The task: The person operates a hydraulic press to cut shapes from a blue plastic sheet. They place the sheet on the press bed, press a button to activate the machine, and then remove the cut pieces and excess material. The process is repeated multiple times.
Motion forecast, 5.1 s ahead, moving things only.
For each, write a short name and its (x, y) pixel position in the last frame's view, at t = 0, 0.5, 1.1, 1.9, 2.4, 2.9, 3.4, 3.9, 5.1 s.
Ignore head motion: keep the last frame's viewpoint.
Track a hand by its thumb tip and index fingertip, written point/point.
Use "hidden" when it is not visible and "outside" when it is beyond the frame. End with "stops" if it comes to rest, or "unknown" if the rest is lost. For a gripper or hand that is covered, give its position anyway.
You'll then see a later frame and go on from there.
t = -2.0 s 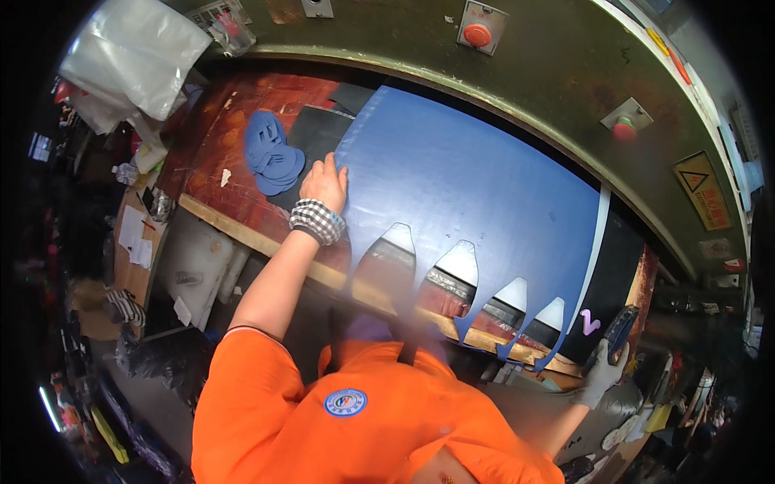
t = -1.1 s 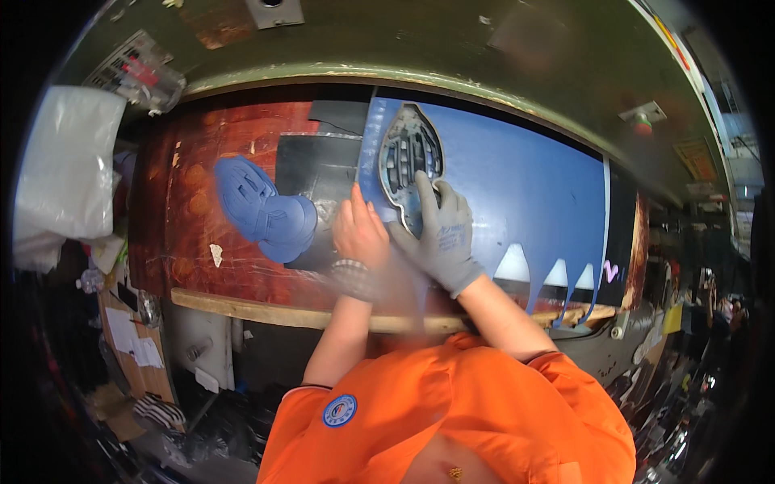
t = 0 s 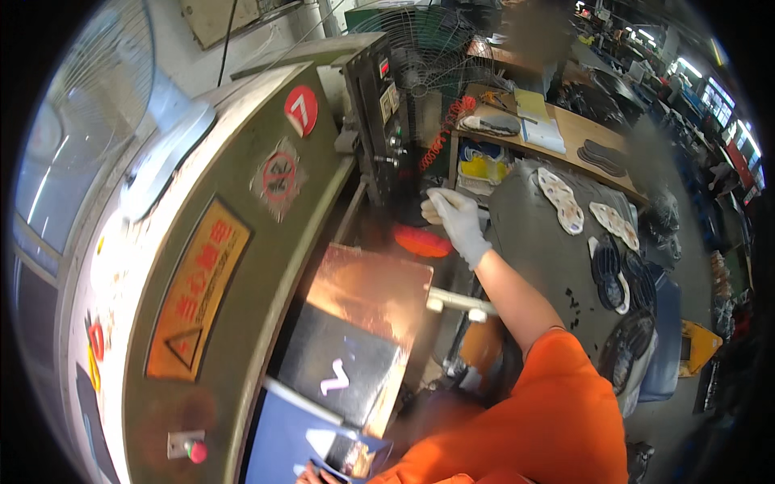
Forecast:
metal cutting die: (186, 470) (186, 470) (186, 470) (186, 470) (186, 470) (186, 470) (186, 470) (186, 470) (213, 478)
large blue plastic sheet: (291, 448) (279, 407) (279, 407) (217, 434) (204, 456) (199, 444) (204, 437) (205, 437) (217, 456)
red wooden sliding press board: (357, 327) (357, 327) (357, 327) (357, 327) (266, 462) (258, 456) (248, 448) (251, 450) outside
left hand: (320, 474)/(309, 471) (322, 457)/(302, 456) (329, 467)/(294, 470) (267, 410)/(251, 399) outside outside outside outside outside
right hand: (433, 194)/(427, 193) (398, 106)/(395, 113) (386, 106)/(386, 105) (257, 267)/(256, 265) (190, 384)/(187, 375) (157, 340)/(168, 338) (175, 344)/(179, 344) (243, 414)/(241, 411) outside/(220, 459)

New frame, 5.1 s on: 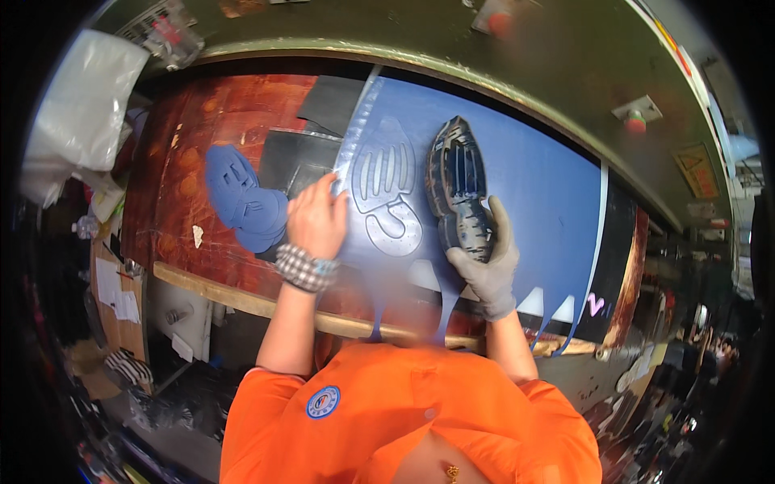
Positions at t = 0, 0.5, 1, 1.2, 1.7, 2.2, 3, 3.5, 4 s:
metal cutting die: (460, 188) (457, 197) (454, 246) (454, 246) (454, 246) (419, 297) (475, 337) (489, 300) hidden
large blue plastic sheet: (490, 188) (500, 226) (452, 264) (446, 265) (458, 269) (467, 326) (441, 350) (447, 312) (433, 247)
red wooden sliding press board: (387, 218) (387, 218) (419, 276) (415, 280) (424, 298) (407, 353) (407, 353) (414, 324) (419, 278)
left hand: (344, 192)/(336, 175) (335, 219)/(337, 202) (315, 245)/(304, 253) (312, 239)/(300, 249) (301, 261)/(298, 273) (308, 317)/(304, 304) (394, 324)/(385, 316) (313, 319)/(303, 302) (295, 246)/(290, 241)
right hand: (448, 251)/(491, 197) (448, 249)/(495, 204) (615, 275)/(660, 302) (595, 282)/(642, 307) (493, 308)/(489, 314) (395, 346)/(432, 325) (472, 389)/(494, 339) (466, 337)/(518, 310) (601, 263)/(650, 296)

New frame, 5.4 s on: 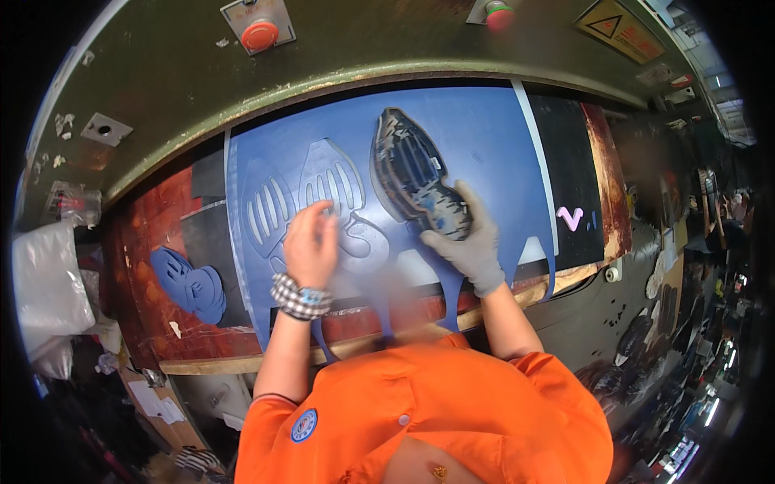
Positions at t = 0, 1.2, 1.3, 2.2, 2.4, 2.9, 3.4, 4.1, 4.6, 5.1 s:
metal cutting die: (418, 175) (548, 176) (540, 174) (447, 110) (447, 110) (447, 110) (447, 110) (478, 186) (486, 179) (594, 247)
large blue plastic sheet: (378, 200) (378, 200) (378, 200) (372, 154) (346, 145) (362, 126) (367, 141) (402, 191) stops
red wooden sliding press board: (369, 230) (369, 230) (369, 230) (364, 211) (361, 197) (356, 180) (362, 198) (394, 226) stops
left hand: (329, 214)/(326, 202) (499, 245)/(501, 221) (500, 285)/(504, 270) (229, 234)/(220, 228) (220, 199)/(215, 197) (211, 184)/(211, 188) (213, 242)/(224, 251) (355, 225)/(352, 217) (439, 193)/(432, 205) (410, 199)/(400, 194)
right hand: (425, 234)/(460, 180) (556, 245)/(576, 214) (548, 240)/(571, 209) (490, 85)/(537, 70) (468, 21)/(541, 13) (499, 108)/(520, 105) (525, 159)/(534, 157) (489, 240)/(512, 196) (518, 235)/(520, 200) (616, 274)/(595, 257)

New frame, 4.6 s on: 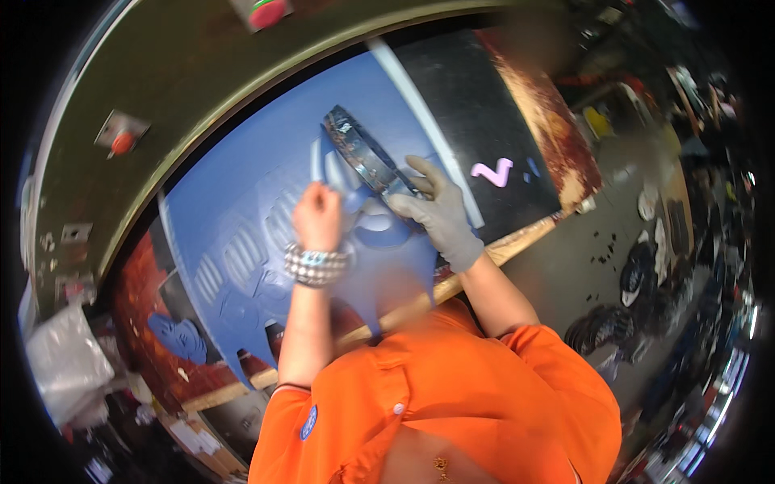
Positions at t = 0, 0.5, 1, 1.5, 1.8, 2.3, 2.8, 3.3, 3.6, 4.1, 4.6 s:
metal cutting die: (367, 157) (533, 184) (526, 176) (388, 119) (377, 106) (352, 97) (352, 97) (352, 97) (352, 97) (387, 133) (433, 147)
large blue plastic sheet: (297, 200) (297, 200) (297, 200) (297, 200) (297, 195) (289, 205) (285, 191) (284, 173) (293, 195) (305, 199) (305, 199)
red wooden sliding press board: (345, 224) (345, 224) (345, 224) (345, 224) (345, 224) (319, 242) (302, 239) (324, 214) (319, 220) (325, 235) (325, 235)
left hand: (324, 189)/(325, 202) (307, 204)/(300, 202) (317, 204)/(305, 188) (299, 222)/(291, 202) (231, 290)/(225, 276) (193, 294)/(180, 293) (172, 260)/(163, 256) (171, 260)/(170, 264) (180, 317)/(180, 320) (242, 247)/(230, 233) (390, 149)/(400, 169)
right hand: (394, 204)/(411, 164) (570, 207)/(540, 195) (546, 197)/(534, 186) (398, 173)/(417, 120) (386, 156)/(415, 104) (349, 80)/(390, 38) (275, 58)/(323, 4) (382, 106)/(386, 116) (421, 148)/(427, 145) (400, 184)/(413, 137) (466, 181)/(462, 154)

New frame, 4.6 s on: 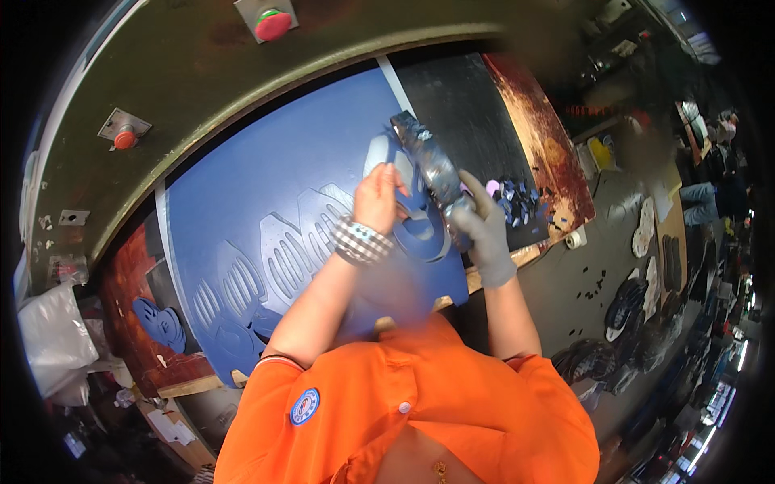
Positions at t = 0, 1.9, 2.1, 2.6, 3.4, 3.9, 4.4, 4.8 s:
metal cutting die: (430, 169) (520, 199) stops
blue slotted cut piece: (402, 181) (238, 342) (239, 335) (292, 349) (329, 341) (299, 338) (286, 348) (260, 357)
left hand: (386, 167)/(394, 186) (218, 371)/(224, 354) (218, 353)/(202, 334) (270, 312)/(271, 316) (303, 359)/(297, 355) (302, 370)/(296, 372) (275, 355)/(256, 340) (250, 355)/(239, 347)
right hand: (458, 209)/(459, 177) (250, 322)/(257, 316) (250, 342)/(255, 345) (284, 346)/(300, 344) (361, 334)/(338, 327) (309, 342)/(308, 328) (299, 330)/(291, 334) (256, 333)/(268, 341)

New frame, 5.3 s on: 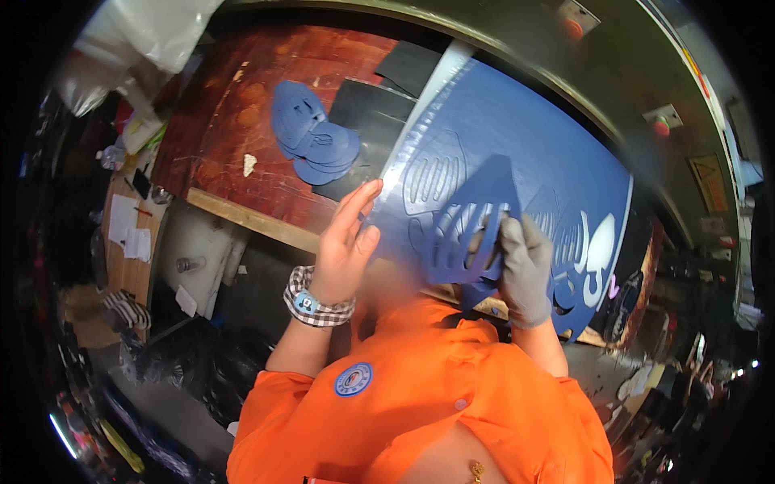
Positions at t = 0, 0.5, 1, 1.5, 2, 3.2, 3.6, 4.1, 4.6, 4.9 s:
large blue plastic sheet: (515, 175) (515, 175) (501, 196) (500, 196) (502, 191) (504, 189) (505, 188) (512, 195) (508, 186) (499, 182)
blue slotted cut piece: (476, 230) (249, 150) (259, 158) stops
bunch of blue slotted cut pieces: hidden hidden hidden (578, 253) (555, 219) (484, 196) (440, 72) (425, 189) (279, 85) (265, 125)
left hand: (391, 243)/(386, 191) (231, 165)/(227, 146) (454, 226)/(462, 214) (573, 256)/(576, 248) (540, 246)/(567, 242) (485, 223)/(483, 212) (421, 102)/(427, 93) (426, 194)/(421, 177) (238, 72)/(254, 70) (219, 101)/(233, 98)
right hand: (509, 217)/(486, 224) (539, 241)/(530, 228) (560, 307)/(556, 308) (575, 308)/(570, 305) (558, 281)/(537, 297) (526, 279)/(518, 292) (473, 292)/(477, 291) (450, 266)/(457, 281) (476, 280)/(480, 286) (468, 254)/(454, 250)

